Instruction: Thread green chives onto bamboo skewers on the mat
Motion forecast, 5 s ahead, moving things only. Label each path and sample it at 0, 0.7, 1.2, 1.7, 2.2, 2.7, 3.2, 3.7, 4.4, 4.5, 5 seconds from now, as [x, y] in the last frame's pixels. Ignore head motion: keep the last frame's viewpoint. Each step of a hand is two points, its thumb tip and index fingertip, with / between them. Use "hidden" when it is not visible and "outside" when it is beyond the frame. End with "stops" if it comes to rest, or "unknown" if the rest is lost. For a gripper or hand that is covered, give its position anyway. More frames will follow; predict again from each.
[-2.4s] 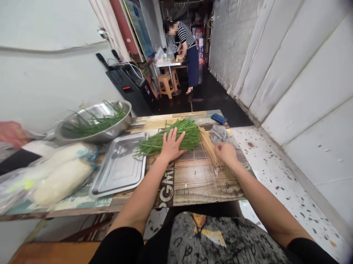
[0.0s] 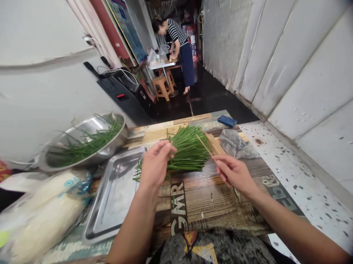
bamboo skewer: [213, 158] [206, 177] [206, 177] [205, 177] [205, 176] [207, 177] [210, 176] [213, 180] stops
green chive stalk: [169, 157] [184, 168] [183, 167] [184, 167] [184, 167] [186, 169] [195, 181] [198, 182] stops
left hand: [171, 144]/[170, 143] [190, 163]/[189, 164] [188, 162]/[187, 162] [188, 163]/[188, 163] [189, 163]/[189, 163] [191, 165]/[192, 163] [190, 165]/[191, 165] [196, 166]/[196, 167] [192, 163]/[195, 164] stops
right hand: [216, 161]/[211, 159] [207, 178]/[201, 173] [208, 180]/[201, 174] [208, 180]/[200, 174] [208, 180]/[200, 174] [208, 180]/[202, 176] [210, 176]/[209, 180] [213, 180]/[212, 184] stops

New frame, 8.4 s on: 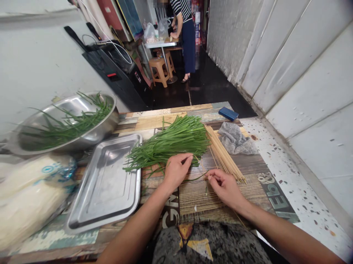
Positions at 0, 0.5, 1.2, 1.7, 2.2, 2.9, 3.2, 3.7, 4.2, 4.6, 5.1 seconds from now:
green chive stalk: [193, 180] [194, 180] [195, 184] stops
green chive stalk: [189, 157] [194, 159] [195, 180] stops
green chive stalk: hidden hidden [188, 163] [189, 161] [189, 158] [190, 158] [195, 160] [195, 173] stops
left hand: [191, 157]/[194, 155] [194, 159]/[198, 159] [190, 163]/[191, 164] [191, 160]/[192, 161] [190, 158]/[193, 158] [191, 158]/[194, 158] [196, 164]/[200, 162] [193, 164]/[193, 164] [195, 159]/[195, 158] [192, 157]/[195, 153] [192, 155]/[195, 155]

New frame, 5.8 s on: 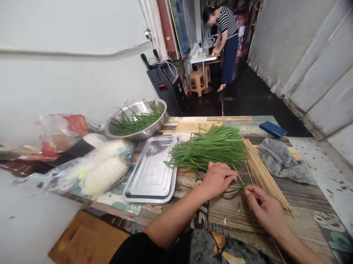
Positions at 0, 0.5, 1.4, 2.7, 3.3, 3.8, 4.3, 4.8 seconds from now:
pile of green chives: [211, 149] [211, 149] [217, 149] [221, 150] [213, 150] stops
bamboo skewer: [247, 191] [247, 193] [248, 189] [243, 183] [247, 187] stops
left hand: [237, 177]/[240, 178] [225, 171]/[226, 171] [210, 178]/[211, 141] [211, 158]/[221, 159] [229, 163]/[229, 162] [229, 162]/[231, 162] [228, 162]/[231, 163] [230, 165]/[234, 165]
right hand: [246, 192]/[244, 192] [247, 192]/[244, 197] [248, 193]/[244, 197] [244, 184]/[240, 188] [248, 190]/[249, 195] [249, 187]/[247, 192] stops

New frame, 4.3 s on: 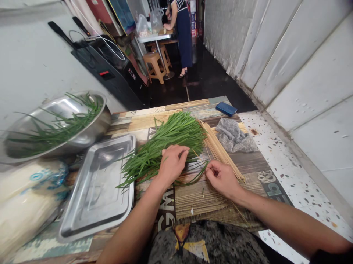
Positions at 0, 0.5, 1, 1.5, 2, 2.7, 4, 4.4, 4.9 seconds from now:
left hand: [187, 151]/[191, 151] [190, 154]/[193, 152] [191, 153]/[192, 152] [189, 149]/[191, 149] [190, 150]/[193, 152] [185, 147]/[186, 146] [188, 149]/[189, 152] [189, 149]/[191, 151] [190, 150]/[193, 152]

